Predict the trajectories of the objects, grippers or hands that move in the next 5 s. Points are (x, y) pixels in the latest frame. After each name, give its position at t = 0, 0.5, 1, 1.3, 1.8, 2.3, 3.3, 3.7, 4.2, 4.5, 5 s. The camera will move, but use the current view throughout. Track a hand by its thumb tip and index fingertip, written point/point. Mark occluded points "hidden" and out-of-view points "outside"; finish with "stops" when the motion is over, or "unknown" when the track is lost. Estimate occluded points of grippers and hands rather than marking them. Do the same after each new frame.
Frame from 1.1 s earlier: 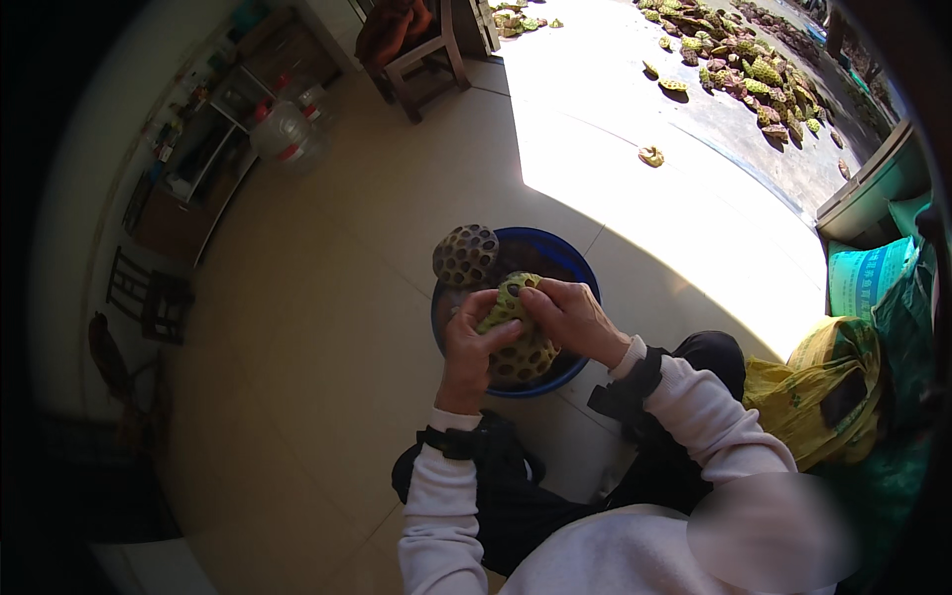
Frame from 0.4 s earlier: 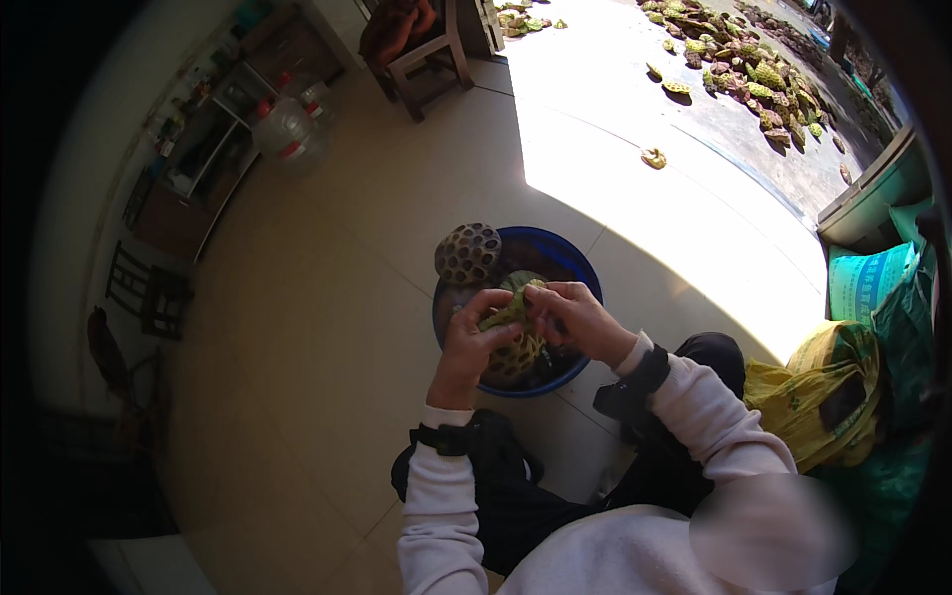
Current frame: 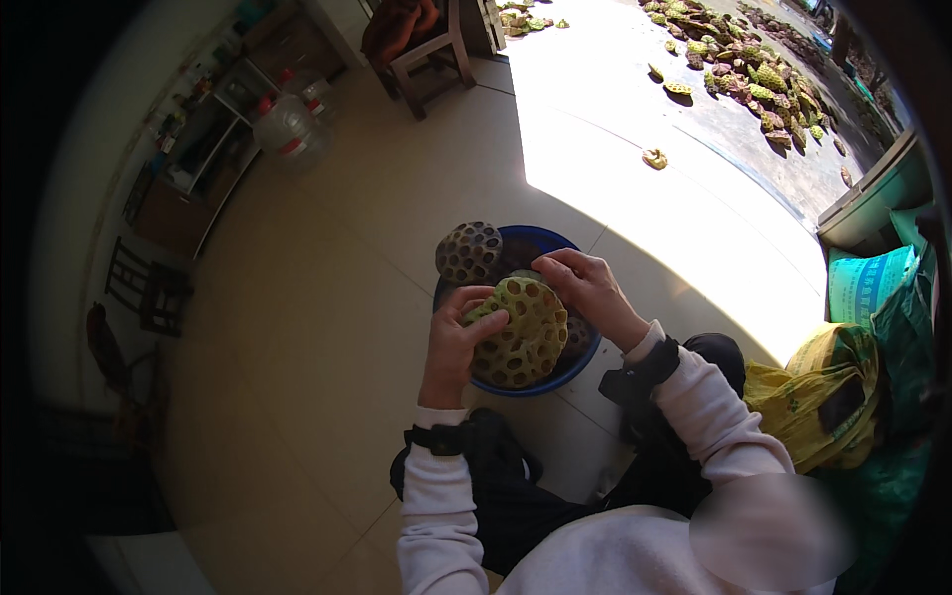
green lotus seed pod: (519, 330) (514, 314) (523, 326) (524, 328) (517, 305) (523, 320) (511, 314) (518, 329) (501, 320) (512, 319) (506, 313)
left hand: (507, 317)/(497, 290) (507, 316)/(482, 281) (516, 322)/(503, 287) (514, 321)/(505, 287) (504, 311)/(489, 285) (509, 315)/(500, 291) (498, 309)/(487, 282) (513, 317)/(508, 290) (471, 297)/(456, 283) (486, 298)/(481, 283) (510, 315)/(490, 279)
right hand: (541, 269)/(537, 275) (559, 254)/(556, 268) (526, 291)/(535, 303) (527, 299)/(543, 310) (535, 284)/(535, 314) (516, 311)/(537, 315) (537, 287)/(539, 316) (535, 283)/(536, 315) (540, 277)/(532, 272) (541, 275)/(534, 278) (546, 268)/(541, 287)

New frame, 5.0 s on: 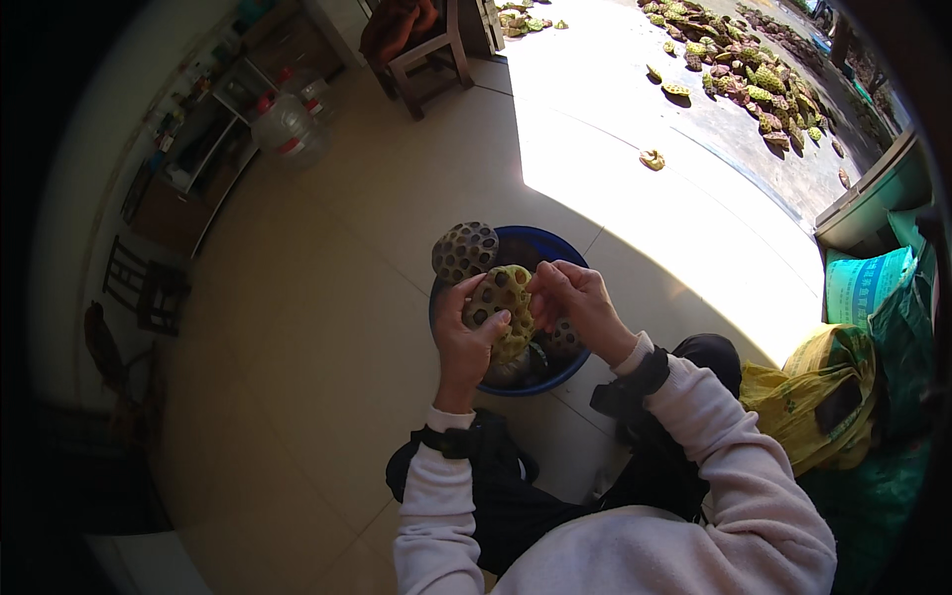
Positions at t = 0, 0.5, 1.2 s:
green lotus seed pod: (501, 312) (510, 321) (516, 337)
right hand: (541, 268)/(536, 287) (538, 267)/(532, 302) (526, 287)/(533, 289)

